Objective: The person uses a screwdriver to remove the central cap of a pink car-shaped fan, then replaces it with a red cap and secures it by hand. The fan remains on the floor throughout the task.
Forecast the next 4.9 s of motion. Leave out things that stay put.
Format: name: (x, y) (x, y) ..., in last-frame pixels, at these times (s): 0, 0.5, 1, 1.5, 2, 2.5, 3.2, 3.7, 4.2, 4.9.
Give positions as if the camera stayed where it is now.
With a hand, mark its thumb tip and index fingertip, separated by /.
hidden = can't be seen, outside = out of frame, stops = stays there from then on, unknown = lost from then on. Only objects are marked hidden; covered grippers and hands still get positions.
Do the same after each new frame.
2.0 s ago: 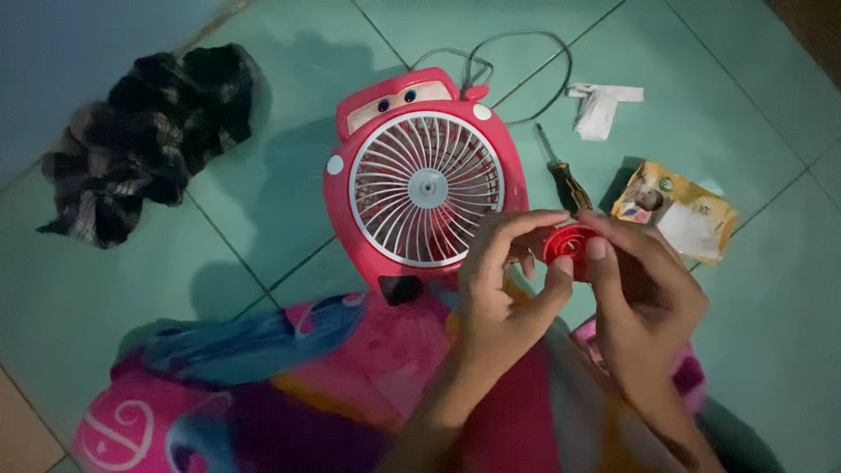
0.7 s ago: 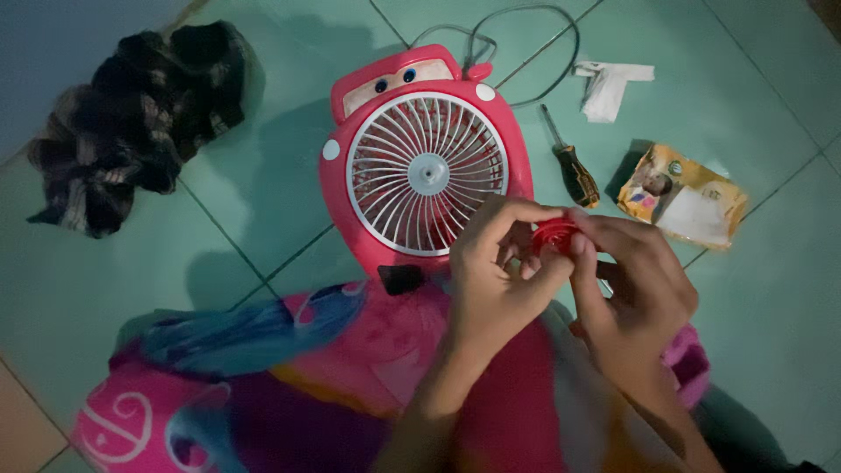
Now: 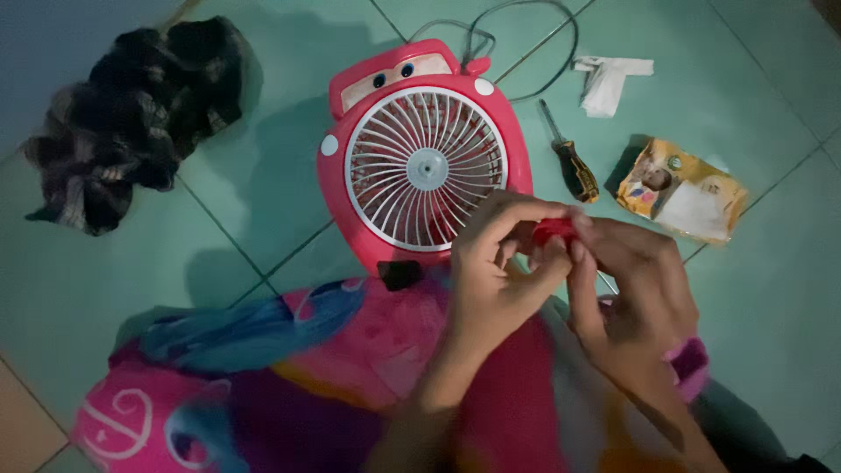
small round red cap: (555, 234) (548, 233) (486, 258) (591, 279) (503, 247) (520, 243) hidden hidden (522, 236) (480, 221)
left hand: (565, 243)/(558, 215) (563, 239)/(553, 202) (462, 188)/(537, 148) (419, 205)/(484, 159) (432, 201)/(495, 167) (488, 216)/(545, 196) (503, 210)/(546, 205) (505, 210)/(551, 193) (503, 224)/(556, 197) (455, 210)/(490, 201)
right hand: (573, 241)/(583, 219) (564, 233)/(576, 210) (504, 302)/(491, 268) (515, 318)/(518, 275) (528, 253)/(507, 228) (546, 251)/(555, 234) (524, 259)/(527, 228) (525, 255)/(529, 226) (522, 257)/(532, 227) (577, 172)/(592, 154)

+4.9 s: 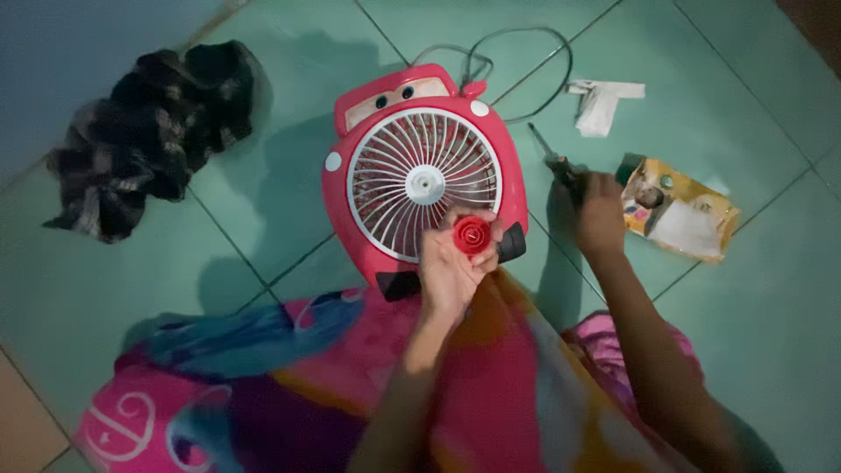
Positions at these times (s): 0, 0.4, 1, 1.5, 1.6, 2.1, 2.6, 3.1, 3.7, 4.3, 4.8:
small round red cap: (472, 235) (477, 231) (503, 249) (493, 247) (492, 246) (473, 234) (476, 231) (470, 223) (473, 244) (490, 245) (476, 251)
black and yellow screwdriver: (564, 173) (695, 247) (620, 275) (619, 244) (617, 246) (587, 266) (585, 267) (600, 218) (536, 226) stops
left hand: (448, 225)/(482, 217) (457, 214)/(492, 208) (483, 227)/(519, 234) (475, 225)/(510, 237) (475, 224)/(508, 234) (452, 221)/(484, 215) (456, 216)/(489, 213) (449, 215)/(480, 192) (474, 243)/(495, 225) (487, 242)/(511, 229) (476, 250)/(498, 243)
right hand: (569, 188)/(583, 171) (723, 270)/(712, 240) (628, 287)/(660, 246) (658, 239)/(628, 223) (656, 245)/(631, 224) (631, 277)/(631, 253) (625, 293)/(630, 259) (596, 225)/(633, 207) (561, 234)/(586, 216) (573, 227)/(590, 217) (567, 233)/(581, 224)

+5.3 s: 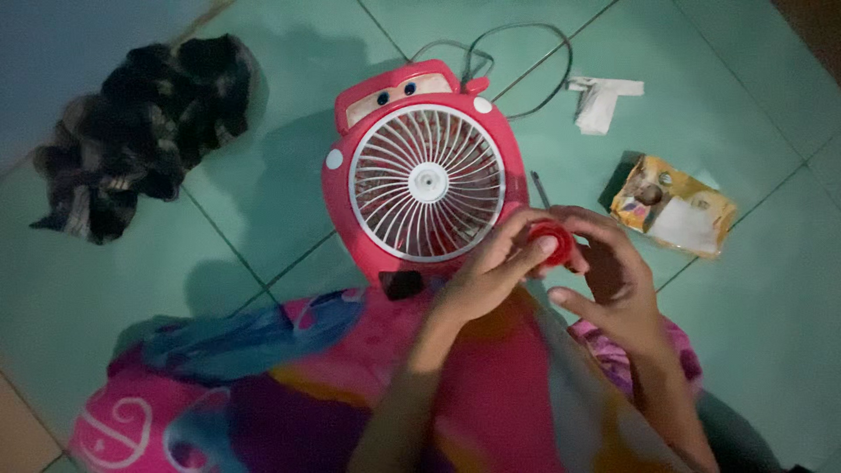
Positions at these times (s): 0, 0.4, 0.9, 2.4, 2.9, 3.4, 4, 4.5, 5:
small round red cap: (551, 244) (569, 259) (487, 295) (509, 258) (518, 253) (536, 240) (522, 241) (517, 227) (532, 232)
left hand: (546, 242)/(564, 226) (506, 205)/(567, 202) (442, 218)/(518, 178) (452, 239)/(499, 203) (503, 272)/(507, 251) (541, 259)/(520, 251) (523, 247)/(522, 221) (518, 233)/(508, 217) (535, 236)/(526, 217)
right hand: (555, 289)/(576, 224) (556, 291)/(576, 232) (502, 327)/(500, 272) (526, 255)/(518, 239) (537, 252)/(548, 243) (549, 249)/(566, 240) (544, 251)/(561, 247) (538, 245)/(538, 224) (547, 249)/(550, 233)

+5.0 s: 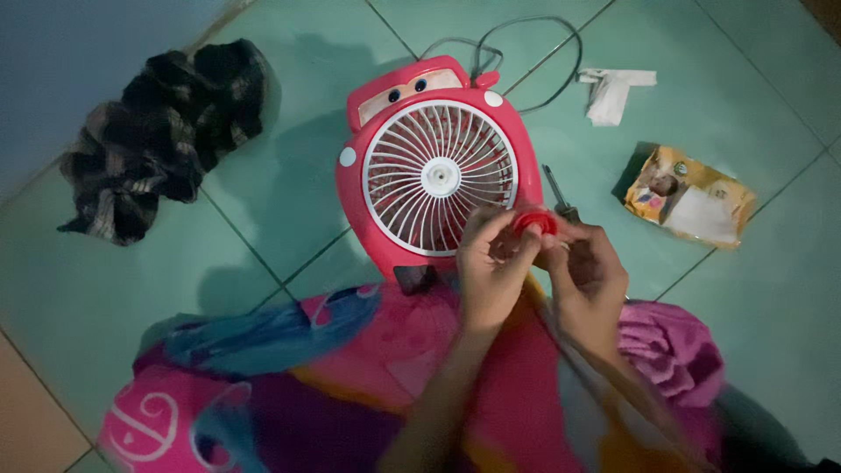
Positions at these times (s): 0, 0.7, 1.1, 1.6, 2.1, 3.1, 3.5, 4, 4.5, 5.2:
small round red cap: (535, 227) (555, 219) (560, 229) (610, 228) (609, 199) (574, 206) (577, 207) (606, 211) (688, 205) (592, 223)
left hand: (538, 231)/(528, 212) (547, 222)/(547, 196) (561, 232)/(551, 212) (607, 230)/(609, 212) (557, 227)/(547, 179) (548, 244)/(562, 227) (544, 245)/(561, 228) (556, 243)/(575, 215) (569, 223)/(572, 209) (545, 230)/(549, 231)
right hand: (551, 244)/(553, 228) (567, 234)/(572, 217) (572, 245)/(579, 227) (628, 229)/(609, 224) (605, 208)/(620, 184) (579, 217)/(591, 191) (575, 220)/(587, 192) (629, 215)/(611, 206) (669, 220)/(704, 200) (599, 237)/(609, 216)

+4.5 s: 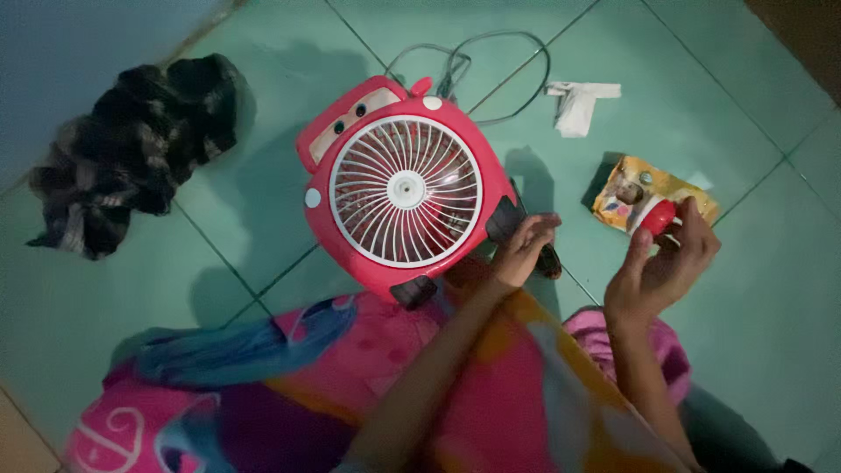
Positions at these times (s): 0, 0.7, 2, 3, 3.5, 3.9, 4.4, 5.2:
small round red cap: (656, 217) (568, 232) (562, 225) (559, 208) (557, 201) (578, 197) (557, 181) (411, 183)
left hand: (547, 231)/(550, 217) (524, 238)/(528, 239) (555, 246)/(553, 233) (547, 245)/(552, 216) (510, 229)/(528, 196) (489, 228)/(511, 183) (501, 263)/(514, 198) (422, 218)/(369, 160)
right hand: (637, 231)/(670, 211) (575, 246)/(584, 225) (554, 242)/(557, 228) (552, 192)/(561, 172) (546, 214)/(550, 185) (562, 213)/(571, 186) (547, 193)/(571, 173) (434, 200)/(407, 161)

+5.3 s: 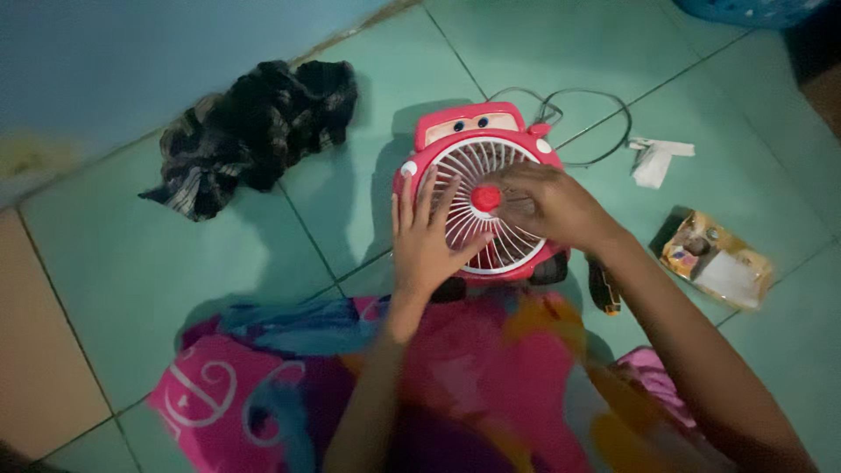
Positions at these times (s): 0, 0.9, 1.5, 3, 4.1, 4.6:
left hand: (490, 237)/(454, 177) (487, 243)/(456, 180) (488, 244)/(455, 181) (489, 241)/(457, 180) (492, 244)/(462, 181) (494, 247)/(438, 186)
right hand: (505, 220)/(484, 183) (509, 212)/(487, 181) (503, 225)/(486, 199) (473, 221)/(506, 212) (504, 221)/(500, 184) (502, 228)/(481, 200)

